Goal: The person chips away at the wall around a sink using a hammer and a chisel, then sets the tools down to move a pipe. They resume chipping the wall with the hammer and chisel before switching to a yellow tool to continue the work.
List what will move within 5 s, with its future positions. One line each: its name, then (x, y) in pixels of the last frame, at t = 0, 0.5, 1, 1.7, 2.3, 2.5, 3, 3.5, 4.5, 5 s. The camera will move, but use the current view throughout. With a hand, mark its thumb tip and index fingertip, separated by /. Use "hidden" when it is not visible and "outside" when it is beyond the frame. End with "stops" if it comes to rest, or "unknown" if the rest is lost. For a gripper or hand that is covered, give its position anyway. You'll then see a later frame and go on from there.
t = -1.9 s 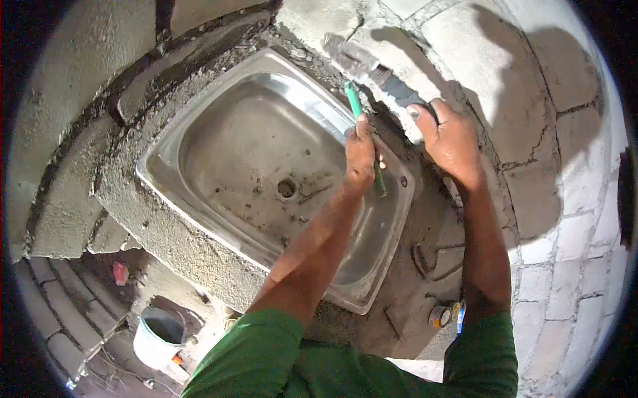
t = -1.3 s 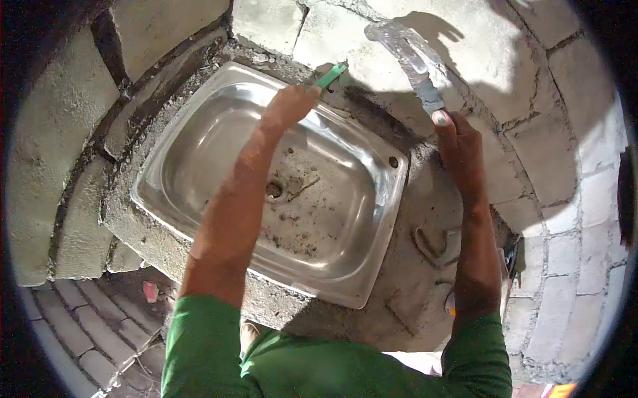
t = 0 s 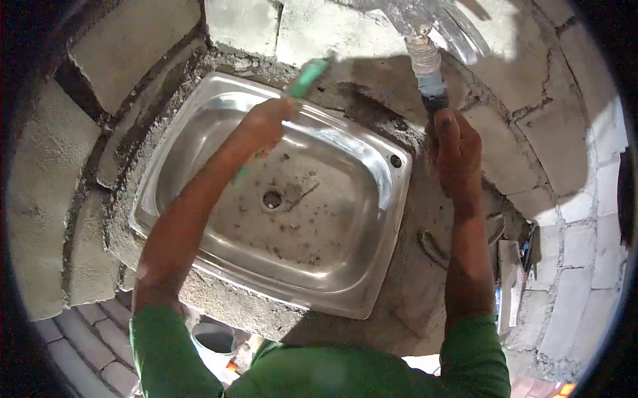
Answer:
claw hammer with wrapped handle: (430, 80) (458, 95) (353, 84) (270, 135) (249, 140) (279, 99) (266, 89) (243, 71) (458, 141) (389, 82)
green pipe tool with nail tip: (284, 109) (323, 131) (323, 130) (331, 116) (325, 108) (337, 127) (330, 117) (342, 118) (276, 80) (271, 76)
left hand: (299, 99)/(290, 122) (314, 110)/(334, 123) (310, 111)/(335, 126) (323, 118)/(333, 106) (318, 132)/(331, 111) (323, 106)/(341, 110) (317, 99)/(334, 111) (327, 98)/(346, 112) (289, 82)/(284, 79) (289, 78)/(280, 72)
right hand: (440, 117)/(436, 129) (457, 138)/(450, 150) (367, 121)/(390, 131) (288, 151)/(331, 127) (267, 151)/(310, 120) (298, 113)/(336, 94) (276, 99)/(320, 84) (266, 89)/(305, 69) (460, 184)/(450, 194) (382, 116)/(392, 118)

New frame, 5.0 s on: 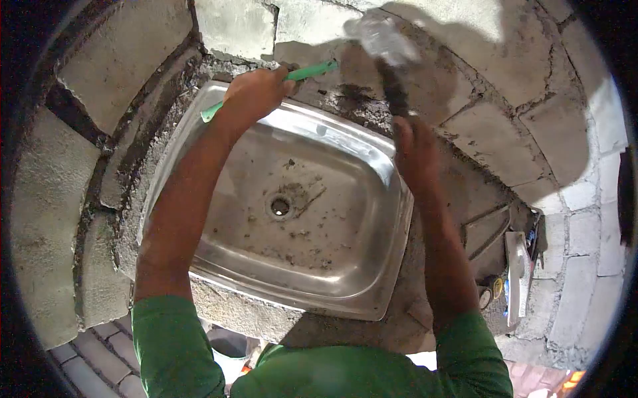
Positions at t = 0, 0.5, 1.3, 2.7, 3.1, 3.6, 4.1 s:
claw hammer with wrapped handle: (393, 85) (409, 85) (502, 60) (472, 304) (471, 310) (470, 298) (469, 305)
green pipe tool with nail tip: (271, 84) (269, 84) (266, 84) (298, 222) (290, 234) (287, 170) (311, 132)
left hand: (290, 85)/(280, 80) (286, 83)/(278, 76) (284, 87)/(273, 81) (307, 233)/(295, 220) (301, 240)/(288, 227) (297, 173)/(294, 181) (320, 119)/(313, 127)
right hand: (388, 120)/(397, 121) (402, 113)/(411, 107) (456, 88)/(449, 87) (477, 305)/(466, 315) (472, 312)/(462, 321) (467, 310)/(457, 318) (466, 313)/(459, 315)

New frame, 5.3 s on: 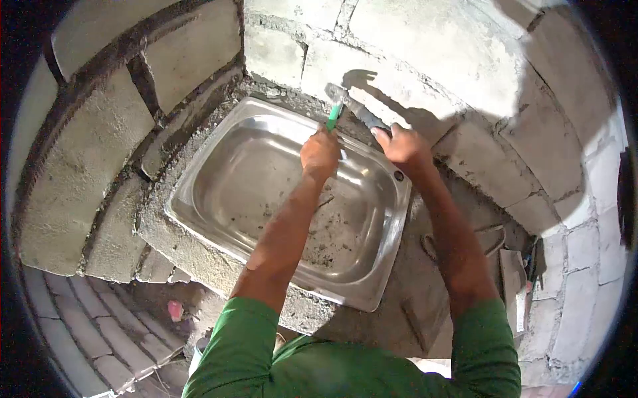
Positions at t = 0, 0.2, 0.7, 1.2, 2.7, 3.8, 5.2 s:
claw hammer with wrapped handle: (365, 114) (370, 101) (414, 116) (376, 112) (387, 115) (402, 75) (373, 75)
green pipe tool with nail tip: (328, 134) (318, 114) (313, 118) (313, 119) (315, 125) (325, 143) (314, 118)
left hand: (334, 132)/(324, 134) (326, 120)/(320, 118) (318, 126)/(309, 124) (326, 122)/(316, 117) (322, 127)/(309, 127) (332, 145)/(322, 144) (321, 123)/(311, 119)
right hand: (376, 134)/(395, 139) (382, 125)/(396, 136) (422, 143)/(428, 151) (391, 133)/(399, 143) (391, 132)/(403, 138) (415, 105)/(418, 111) (387, 99)/(395, 101)

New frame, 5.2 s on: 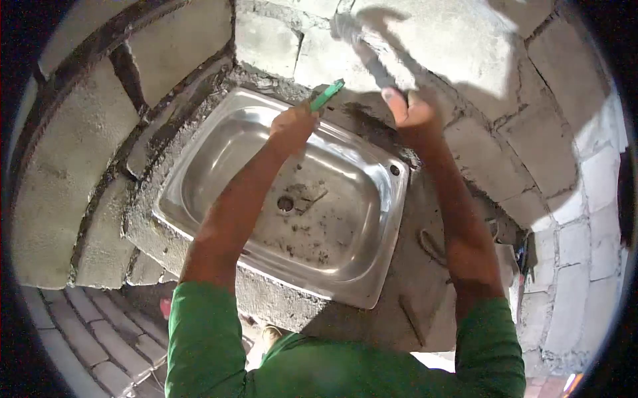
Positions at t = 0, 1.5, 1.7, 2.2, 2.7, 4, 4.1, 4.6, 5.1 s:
claw hammer with wrapped handle: (377, 68) (500, 175) (478, 218) (460, 232) (370, 70) (467, 284) (466, 292) (466, 301) (457, 301)
green pipe tool with nail tip: (309, 109) (308, 112) (328, 148) (305, 116) (309, 118) (353, 129) (365, 131) (387, 189) (317, 210)
left hand: (317, 115)/(305, 111) (315, 128)/(311, 134) (330, 138)/(330, 152) (313, 118)/(302, 123) (317, 120)/(308, 124) (354, 111)/(358, 124) (371, 119)/(367, 128) (393, 197)/(385, 179) (324, 222)/(314, 206)
right hand: (391, 93)/(398, 96) (485, 199)/(491, 188) (475, 239)/(474, 242) (460, 248)/(456, 258) (383, 104)/(400, 111) (464, 304)/(462, 309) (466, 307)/(459, 314) (466, 311)/(461, 313) (459, 315)/(452, 318)

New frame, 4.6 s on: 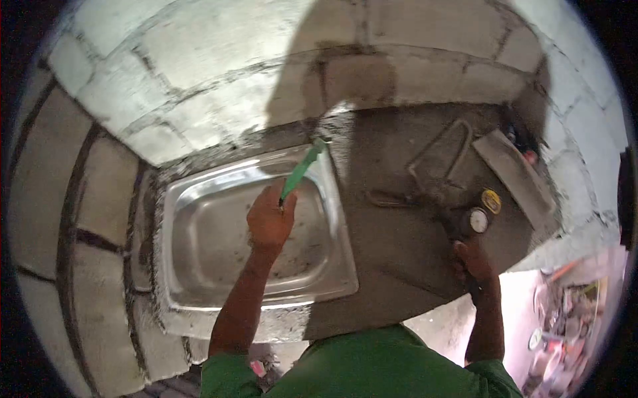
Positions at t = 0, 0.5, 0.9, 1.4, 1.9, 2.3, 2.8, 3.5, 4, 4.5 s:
claw hammer with wrapped handle: (454, 234) (451, 235) (452, 240) (450, 239) (451, 238) (440, 241) (298, 128) (219, 120) (230, 126) (223, 138)
green pipe tool with nail tip: (286, 191) (239, 247) (243, 267) (241, 267) (197, 199) (201, 172) (202, 168) (200, 165) stops
left hand: (295, 194)/(282, 183) (249, 252)/(237, 245) (249, 272)/(239, 269) (244, 268)/(235, 264) (198, 193)/(205, 202) (203, 169)/(204, 178) (205, 167)/(205, 173) (204, 164)/(202, 171) stops
right hand: (458, 245)/(457, 249) (461, 250)/(458, 254) (457, 249)/(457, 255) (457, 249)/(456, 259) (453, 251)/(453, 245) (445, 250)/(446, 259) (311, 175)/(312, 155) (233, 142)/(227, 113) (239, 149)/(242, 128) (234, 149)/(235, 126)

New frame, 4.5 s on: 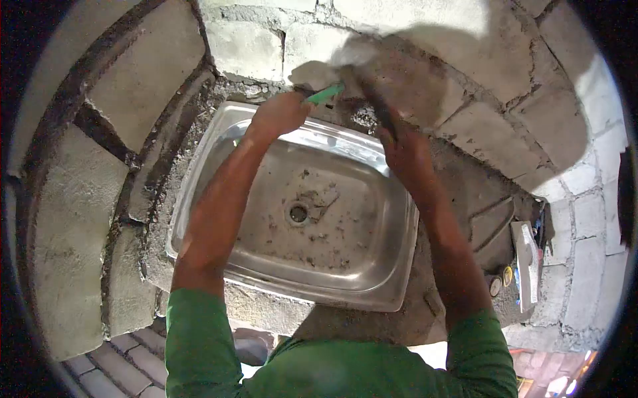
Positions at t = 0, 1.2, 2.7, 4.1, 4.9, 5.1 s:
claw hammer with wrapped handle: (376, 103) (390, 90) (473, 191) (390, 125) (426, 100) (427, 101)
green pipe tool with nail tip: (302, 103) (308, 117) (316, 133) (298, 123) (301, 118) (296, 113)
left hand: (309, 106)/(296, 110) (315, 122)/(306, 118) (321, 129)/(309, 128) (301, 127)/(292, 122) (308, 122)/(299, 115) (305, 117)/(294, 112)
right hand: (386, 125)/(396, 102) (400, 125)/(404, 106) (466, 218)/(461, 216) (398, 143)/(407, 142) (430, 132)/(436, 129) (426, 134)/(433, 127)

